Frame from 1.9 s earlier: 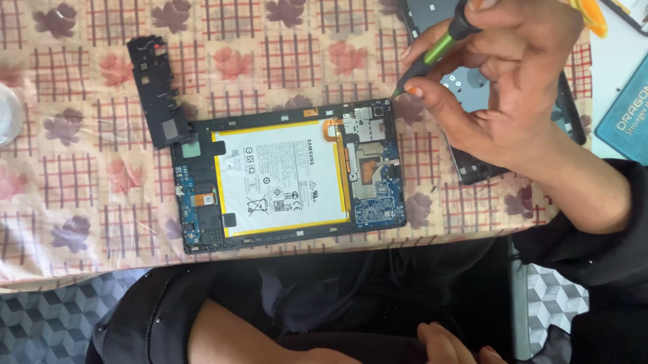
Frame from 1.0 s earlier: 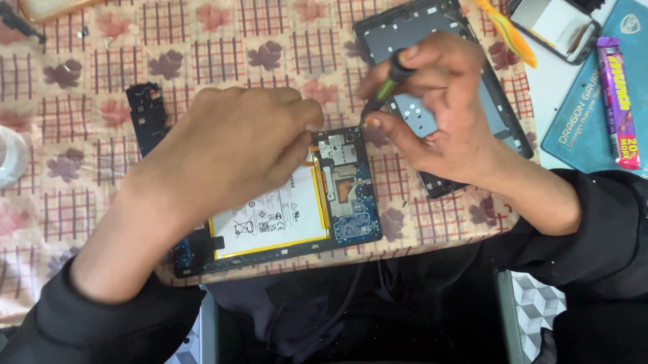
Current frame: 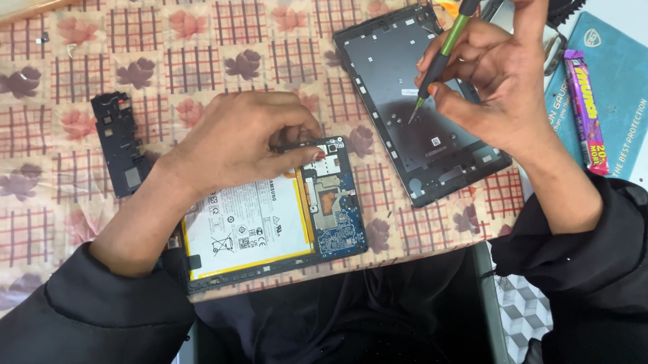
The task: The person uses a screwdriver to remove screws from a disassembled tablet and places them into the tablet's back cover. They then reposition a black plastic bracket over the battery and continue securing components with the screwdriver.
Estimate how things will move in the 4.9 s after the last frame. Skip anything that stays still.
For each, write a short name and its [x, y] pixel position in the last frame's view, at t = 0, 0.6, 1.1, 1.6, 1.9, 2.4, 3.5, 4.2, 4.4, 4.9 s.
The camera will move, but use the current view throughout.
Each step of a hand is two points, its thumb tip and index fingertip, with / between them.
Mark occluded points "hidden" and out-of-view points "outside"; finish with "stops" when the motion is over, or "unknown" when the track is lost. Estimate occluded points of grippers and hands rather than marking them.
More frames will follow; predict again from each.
green and black screwdriver: [446, 53] [437, 50] [441, 48] [455, 49] [383, 106] [387, 111] [386, 112] [378, 115] [381, 107] [389, 93]
left hand: [315, 156]/[311, 141] [309, 140]/[312, 137] [305, 140]/[315, 134] [314, 147]/[318, 138] [318, 158]/[321, 138] [330, 190]/[333, 177] [336, 193]/[335, 183] [336, 198]/[331, 181] [334, 199]/[333, 182] [339, 199]/[337, 182]
right hand: [434, 81]/outside [423, 83]/outside [432, 77]/outside [435, 82]/outside [370, 143]/[416, 43] [376, 145]/[416, 49] [374, 148]/[412, 50] [374, 152]/[400, 55] [374, 142]/[402, 47] [384, 130]/[415, 39]

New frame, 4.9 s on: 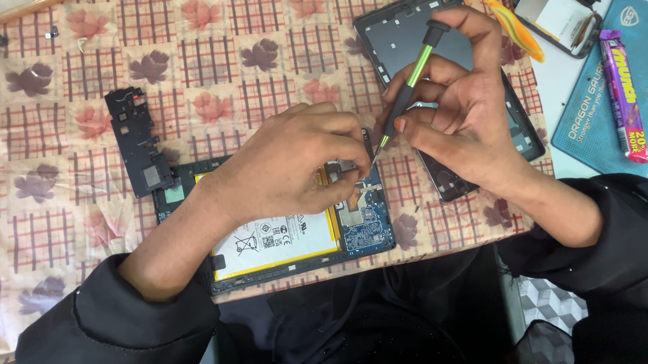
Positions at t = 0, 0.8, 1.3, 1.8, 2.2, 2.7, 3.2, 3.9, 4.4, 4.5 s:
green and black screwdriver: [411, 83] [413, 86] [412, 90] [411, 96] [410, 97] [411, 99] [412, 104] [408, 142] [402, 177] [411, 178]
left hand: [359, 193]/[357, 176] [356, 179]/[359, 171] [356, 176]/[356, 169] [357, 177]/[357, 170] [357, 179]/[359, 172] stops
right hand: [405, 121]/[440, 25] [398, 123]/[446, 25] [396, 127]/[448, 28] [395, 134]/[445, 32] [397, 136]/[442, 33] [397, 136]/[443, 37] [398, 141]/[446, 42] [392, 159]/[439, 99] [403, 205]/[421, 159] [405, 224]/[425, 167]

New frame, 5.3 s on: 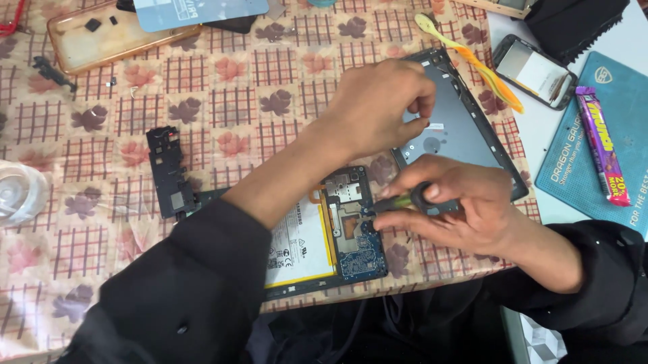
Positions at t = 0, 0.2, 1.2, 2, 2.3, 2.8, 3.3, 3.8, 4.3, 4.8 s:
green and black screwdriver: [401, 202] [389, 204] [386, 188] [416, 156] [439, 116] [465, 88] [456, 100] [465, 101] [470, 93] [465, 92]
left hand: [417, 121]/[417, 112] [418, 114]/[426, 99] [333, 215]/[344, 170] [336, 215]/[344, 164] [330, 205]/[337, 169] [330, 209]/[330, 182] [328, 220]/[328, 176] [334, 226]/[343, 180] [330, 221]/[324, 209] [343, 204]/[328, 194]
right hand: [393, 231]/[409, 187] [406, 212]/[394, 193] [389, 208]/[390, 167] [401, 174]/[447, 114] [419, 140]/[489, 62] [449, 111]/[520, 56] [439, 123]/[505, 63] [451, 122]/[510, 65] [456, 116]/[520, 67] [449, 115]/[510, 64]

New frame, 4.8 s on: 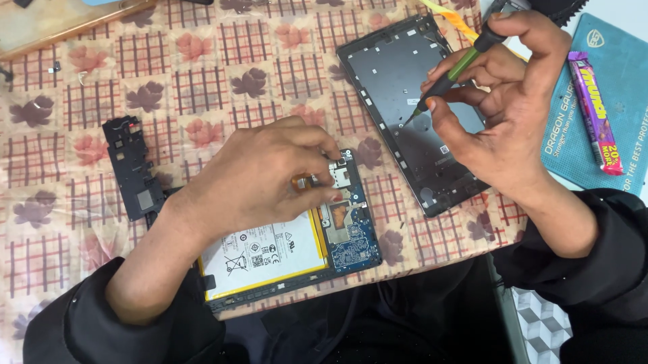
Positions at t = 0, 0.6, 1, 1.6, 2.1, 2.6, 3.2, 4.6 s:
green and black screwdriver: [454, 73] [463, 95] [389, 198] [375, 214] [378, 217] [381, 218] [386, 225] [375, 226]
left hand: [332, 195]/[317, 186] [334, 188]/[335, 172] [337, 222]/[347, 192] [335, 228]/[348, 196] [332, 245]/[363, 177] [331, 250]/[370, 176] [319, 229]/[359, 117] [413, 348]/[409, 253]
right hand: [438, 98]/[501, 40] [444, 118]/[525, 44] [381, 226]/[429, 155] [372, 242]/[399, 177] [368, 240]/[401, 171] [367, 243]/[398, 173] [389, 253]/[388, 191] [396, 292]/[410, 213]

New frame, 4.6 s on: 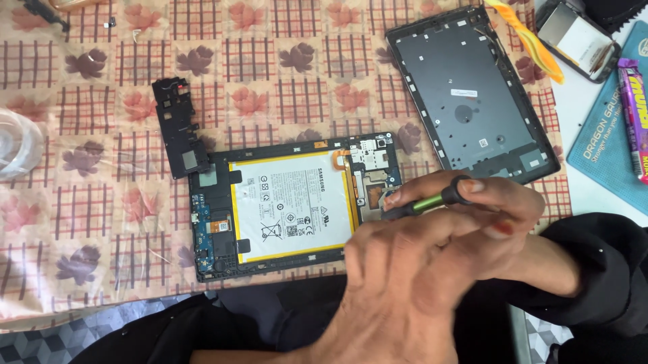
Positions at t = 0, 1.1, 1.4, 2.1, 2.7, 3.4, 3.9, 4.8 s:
green and black screwdriver: [421, 205] [431, 205] [429, 206] [425, 205] [431, 196] [435, 176] [435, 182] [440, 190]
left hand: [456, 330]/[468, 233] [358, 219]/[413, 126] [351, 222]/[409, 123] [353, 223]/[407, 121] [351, 220]/[405, 122] [361, 221]/[403, 120] [352, 221]/[404, 122] [363, 230]/[401, 115]
right hand: [434, 275]/[467, 194] [412, 227]/[461, 174] [411, 235]/[455, 185] [410, 230]/[453, 177] [415, 212]/[477, 159] [419, 202]/[486, 138] [419, 206]/[482, 153] [423, 211]/[482, 161]

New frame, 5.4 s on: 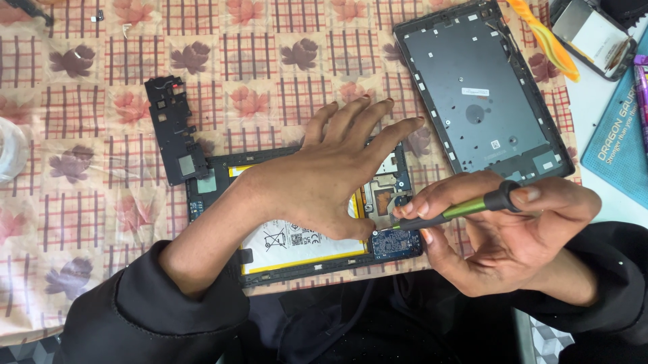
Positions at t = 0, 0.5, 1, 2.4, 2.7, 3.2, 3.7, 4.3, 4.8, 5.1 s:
green and black screwdriver: [452, 212] [453, 212] [450, 214] [424, 234] [409, 234] [434, 262] [421, 262] [422, 236] [551, 198] [582, 152]
left hand: [360, 240]/[410, 118] [365, 240]/[406, 122] [357, 240]/[410, 122] [356, 240]/[406, 122] [354, 241]/[407, 123] [378, 134]/[398, 98] [358, 110]/[367, 94] [356, 111]/[363, 99] stops
right hand: [429, 233]/[505, 188] [429, 230]/[504, 189] [424, 230]/[500, 191] [437, 256]/[443, 227] [432, 266]/[442, 234] [417, 298]/[437, 250] [425, 273]/[388, 235] [450, 264]/[456, 233] [495, 200]/[516, 181] [557, 146]/[581, 147]

